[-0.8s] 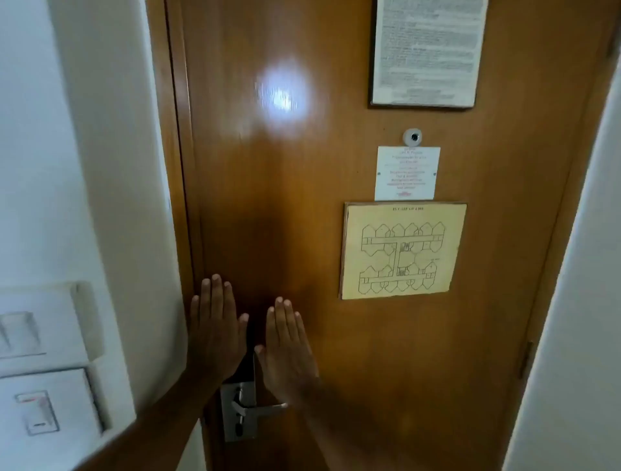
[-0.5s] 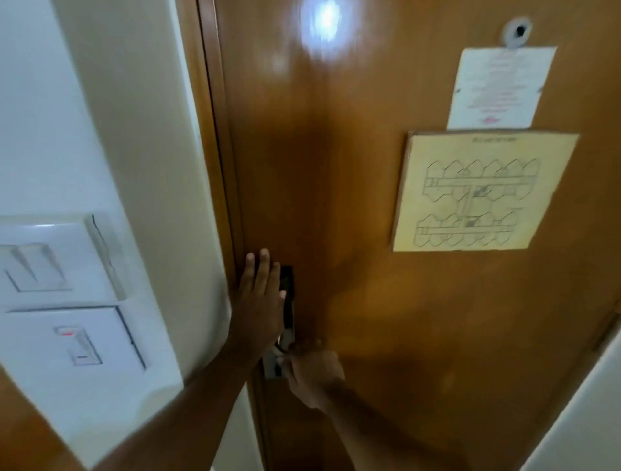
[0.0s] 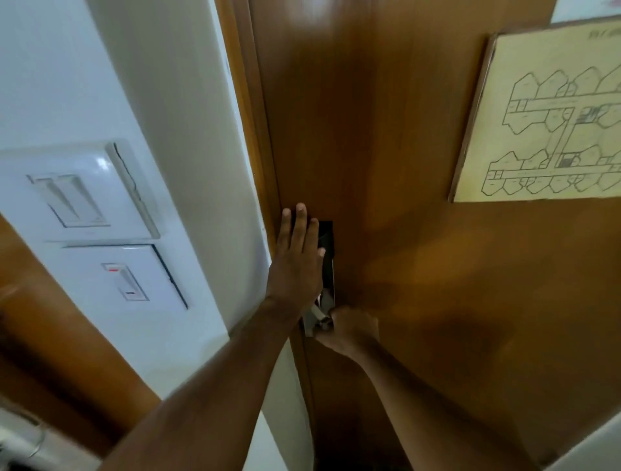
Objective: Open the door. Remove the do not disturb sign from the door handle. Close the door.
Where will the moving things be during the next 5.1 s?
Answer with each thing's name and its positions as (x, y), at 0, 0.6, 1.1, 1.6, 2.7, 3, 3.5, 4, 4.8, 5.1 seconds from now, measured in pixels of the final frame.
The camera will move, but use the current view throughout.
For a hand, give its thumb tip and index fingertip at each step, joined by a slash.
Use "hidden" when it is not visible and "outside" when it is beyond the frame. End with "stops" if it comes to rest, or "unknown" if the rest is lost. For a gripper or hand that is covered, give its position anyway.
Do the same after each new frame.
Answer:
brown wooden door: (427, 223) (447, 273) (498, 382) hidden hidden hidden hidden outside (444, 247) (429, 237)
white do not disturb sign: hidden hidden hidden outside outside outside outside (258, 414) (198, 307) (200, 303)
left hand: (320, 246)/(311, 218) (304, 330)/(280, 285) outside/(317, 448) unknown
right hand: (308, 328)/(331, 331) (343, 399)/(357, 394) outside unknown

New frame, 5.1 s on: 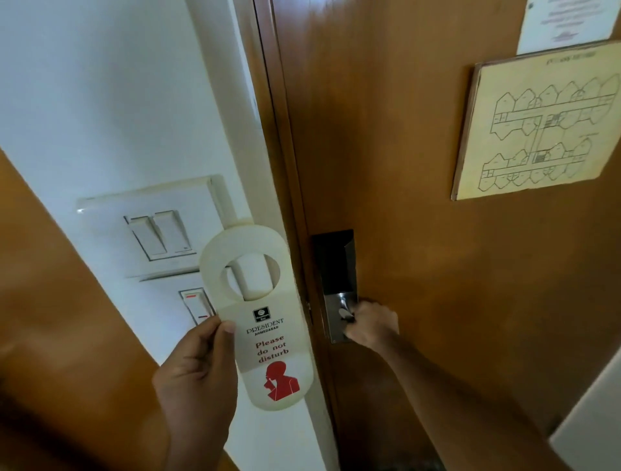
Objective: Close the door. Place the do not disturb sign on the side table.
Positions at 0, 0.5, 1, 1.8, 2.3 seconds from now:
brown wooden door: (437, 233) (439, 229) (489, 237) stops
white do not disturb sign: (260, 318) (262, 318) (341, 324) outside outside
left hand: (225, 328)/(231, 314) (226, 324)/(235, 315) (317, 358)/(321, 354) outside outside
right hand: (345, 325)/(355, 323) (354, 315)/(359, 322) (379, 414)/(422, 341) unknown

